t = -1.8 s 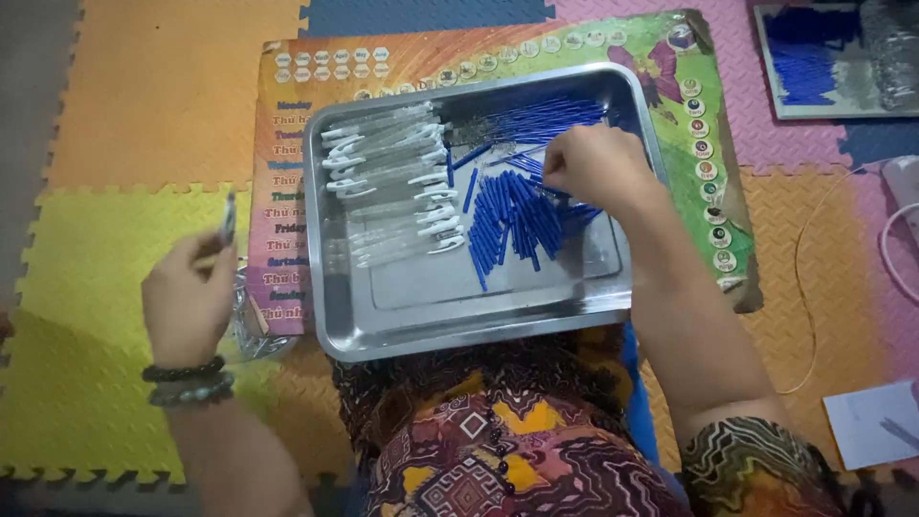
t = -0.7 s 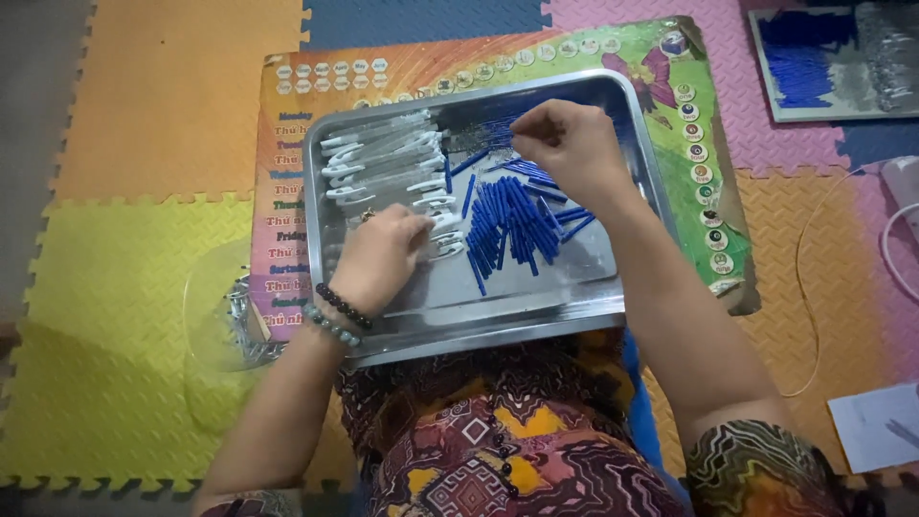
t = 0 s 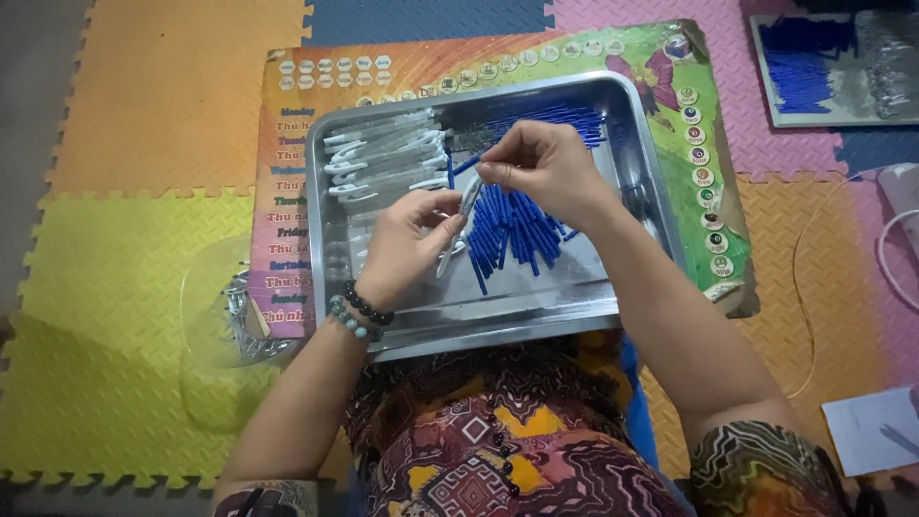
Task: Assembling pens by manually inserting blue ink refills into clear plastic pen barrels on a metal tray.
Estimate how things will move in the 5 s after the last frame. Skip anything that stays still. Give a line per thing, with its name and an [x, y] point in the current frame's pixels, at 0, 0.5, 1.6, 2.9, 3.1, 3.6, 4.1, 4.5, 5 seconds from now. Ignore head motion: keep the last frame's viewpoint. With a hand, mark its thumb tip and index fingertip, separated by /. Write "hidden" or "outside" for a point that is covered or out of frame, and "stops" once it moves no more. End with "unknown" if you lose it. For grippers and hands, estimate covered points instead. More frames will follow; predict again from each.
clear pen barrel with white clip: [458, 220] [442, 227] [443, 232] [448, 231] [450, 227] [455, 229] [453, 229] [454, 218] [455, 212]
thin blue ink refill: hidden [528, 150] [505, 156] hidden hidden hidden hidden hidden hidden
blue plastic pen tube: hidden hidden hidden hidden [543, 193] [493, 146] [488, 159] [485, 167] [482, 173]
right hand: [483, 171]/[487, 163] [537, 156]/[533, 150] [532, 136]/[522, 140] [531, 164]/[532, 146] [550, 206]/[548, 184] [508, 146]/[512, 118] [504, 155]/[502, 128] [500, 152]/[498, 138] [495, 164]/[491, 159]

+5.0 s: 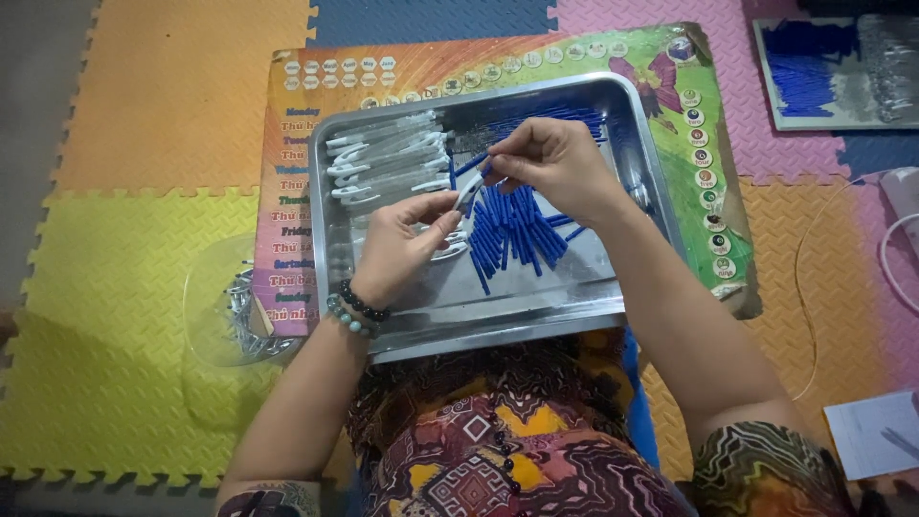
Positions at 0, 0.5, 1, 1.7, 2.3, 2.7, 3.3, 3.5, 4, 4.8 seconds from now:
clear pen barrel with white clip: [458, 210] [459, 205] [462, 205] [368, 182] hidden hidden hidden hidden hidden hidden
blue plastic pen tube: [485, 171] [485, 169] [487, 169] [385, 148] hidden hidden hidden hidden hidden hidden
left hand: [457, 216]/[459, 197] [450, 219]/[455, 203] [454, 219]/[459, 206] [367, 206]/[370, 183] [219, 323]/[199, 309] [371, 215]/[397, 200] [452, 209]/[454, 186] [458, 212]/[455, 189] [451, 212]/[451, 190] [448, 217]/[444, 193]
right hand: [498, 162]/[494, 156] [504, 154]/[501, 151] [504, 159]/[499, 156] [520, 145]/[519, 136] [498, 173]/[503, 169] [497, 159]/[494, 160] [495, 134]/[498, 119] [485, 144]/[488, 132] [530, 155]/[526, 151] [546, 134]/[536, 128]

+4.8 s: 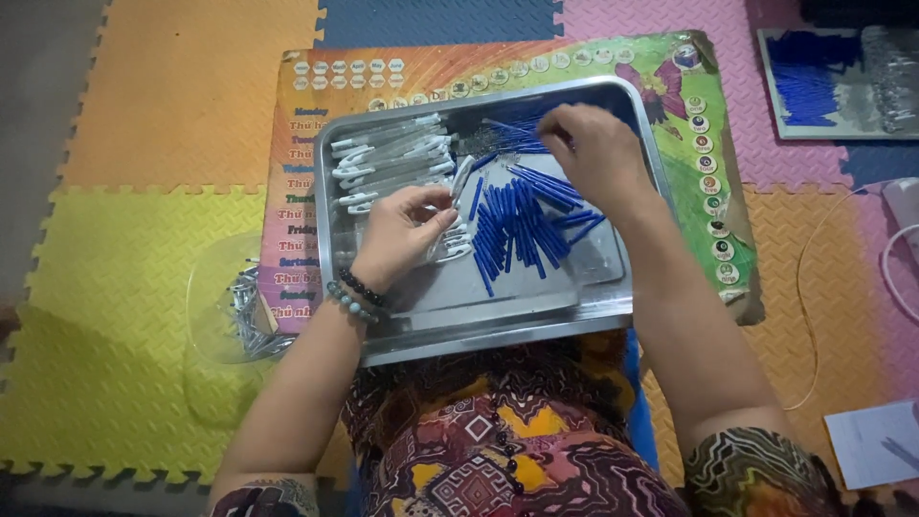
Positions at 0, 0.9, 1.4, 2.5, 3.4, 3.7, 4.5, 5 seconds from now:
clear pen barrel with white clip: [452, 198] [457, 201] [454, 199] [459, 205] [463, 201] [463, 202] [467, 201] [425, 178]
thin blue ink refill: [543, 139] [491, 160] hidden hidden hidden hidden hidden hidden
blue plastic pen tube: hidden hidden [536, 197] [499, 158] [490, 171] [489, 172] [490, 175] [433, 150]
left hand: [454, 218]/[451, 195] [455, 217]/[457, 195] [454, 216]/[454, 195] [454, 220]/[462, 197] [457, 215]/[464, 193] [457, 214]/[464, 192] [459, 218]/[466, 198] [423, 199]/[422, 176]
right hand: [553, 137]/[543, 131] [519, 144]/[506, 120] [539, 206]/[547, 204] [513, 146]/[513, 127] [508, 153]/[504, 146] [506, 158]/[498, 154] [504, 170]/[496, 168] [494, 170]/[492, 174]

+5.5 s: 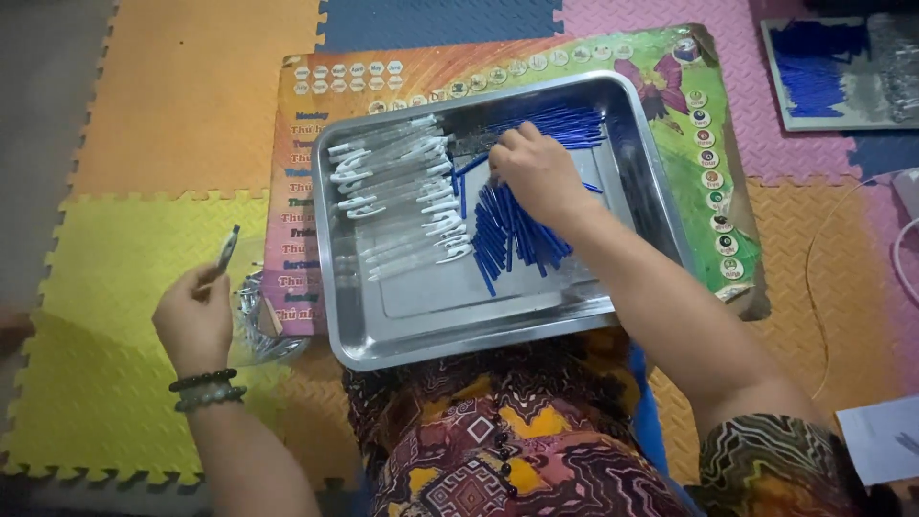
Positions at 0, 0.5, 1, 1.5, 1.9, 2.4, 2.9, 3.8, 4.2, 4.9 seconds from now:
clear pen barrel with white clip: hidden hidden [415, 214] [453, 190] [456, 196] [455, 196] [451, 193] [461, 201] [448, 189] [452, 200]
thin blue ink refill: hidden hidden hidden hidden hidden hidden [525, 178] [496, 165] hidden hidden
left hand: [225, 285]/[219, 270] [298, 207]/[294, 194] [422, 223]/[429, 212] [445, 199]/[452, 188] [448, 206]/[455, 193] [447, 203]/[456, 190] [443, 203]/[452, 189] [451, 211]/[460, 195] [445, 200]/[453, 185] [448, 210]/[455, 196]
right hand: [498, 173]/[500, 167] [501, 153]/[505, 154] [496, 149]/[493, 143] [495, 150]/[490, 146] [493, 153]/[487, 148] [501, 148]/[493, 137] [550, 182]/[550, 182] [499, 159]/[494, 157] [514, 188]/[507, 179] [511, 168]/[504, 155]

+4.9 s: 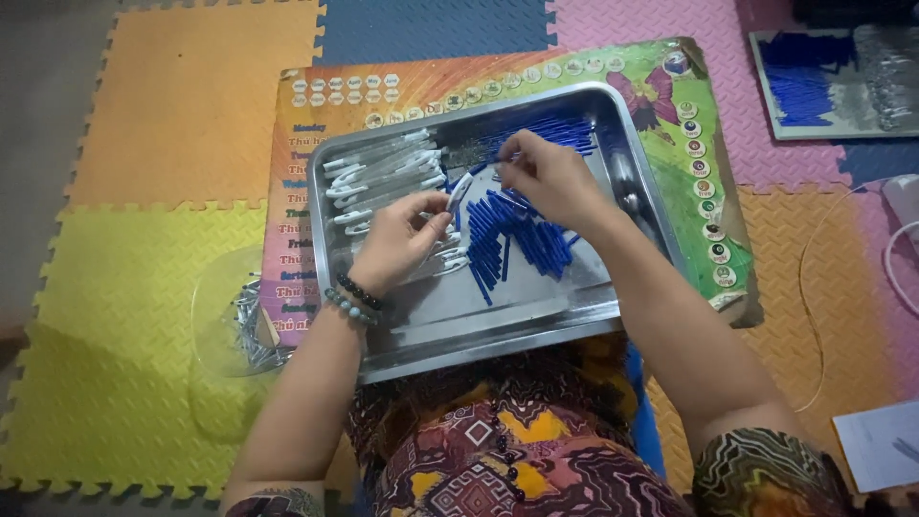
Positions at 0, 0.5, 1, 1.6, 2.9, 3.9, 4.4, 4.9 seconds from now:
clear pen barrel with white clip: hidden hidden hidden hidden hidden hidden [421, 249] [452, 206]
blue plastic pen tube: [505, 161] [481, 181] [486, 171] [481, 178] [471, 178] hidden hidden hidden
left hand: [446, 215]/[452, 202] [447, 218]/[456, 202] [451, 220]/[461, 203] [451, 218]/[458, 204] [446, 215]/[455, 199] [252, 239]/[233, 213] [420, 258]/[419, 247] [461, 216]/[459, 187]
right hand: [507, 174]/[501, 161] [499, 178]/[487, 172] [505, 159]/[490, 151] [496, 166]/[489, 165] [504, 150]/[498, 149] [517, 148]/[524, 147] [507, 160]/[503, 147] [487, 154]/[492, 143]

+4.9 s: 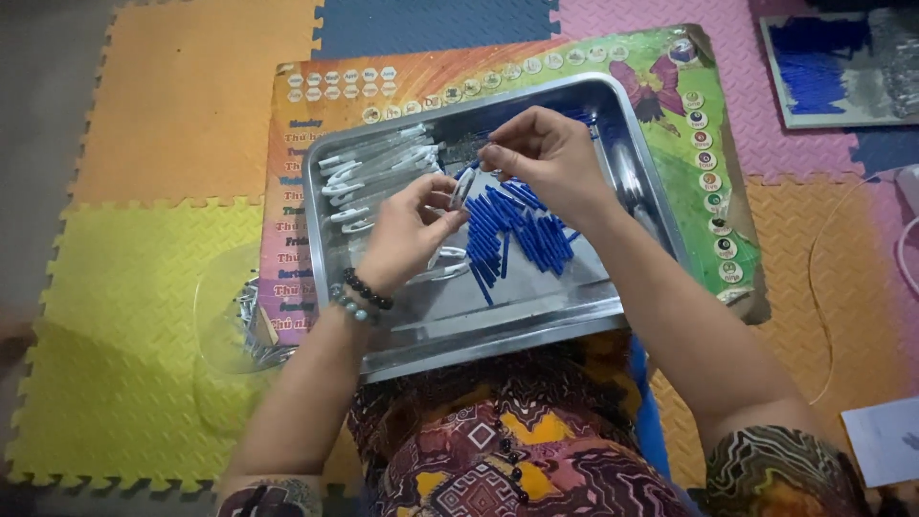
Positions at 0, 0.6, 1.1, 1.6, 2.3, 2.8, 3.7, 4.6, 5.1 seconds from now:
clear pen barrel with white clip: [454, 205] [452, 214] [446, 223] [446, 220] [448, 234] [434, 207] [472, 251] [478, 263] [475, 266]
thin blue ink refill: hidden hidden [528, 185] [504, 146] [479, 187] hidden hidden hidden hidden
blue plastic pen tube: hidden hidden hidden hidden hidden hidden [523, 174] [496, 189] [504, 188]
left hand: [463, 216]/[461, 187] [464, 215]/[463, 189] [452, 214]/[454, 191] [458, 213]/[458, 190] [461, 221]/[468, 199] [440, 190]/[441, 167] [480, 241]/[482, 215] [480, 244]/[484, 221] [478, 247]/[481, 223]
right hand: [488, 154]/[493, 141] [509, 159]/[507, 155] [552, 188]/[553, 183] [525, 136]/[516, 133] [488, 170]/[484, 171] [488, 269]/[488, 265] [519, 184]/[525, 136] [499, 200]/[475, 195] [514, 177]/[518, 160]

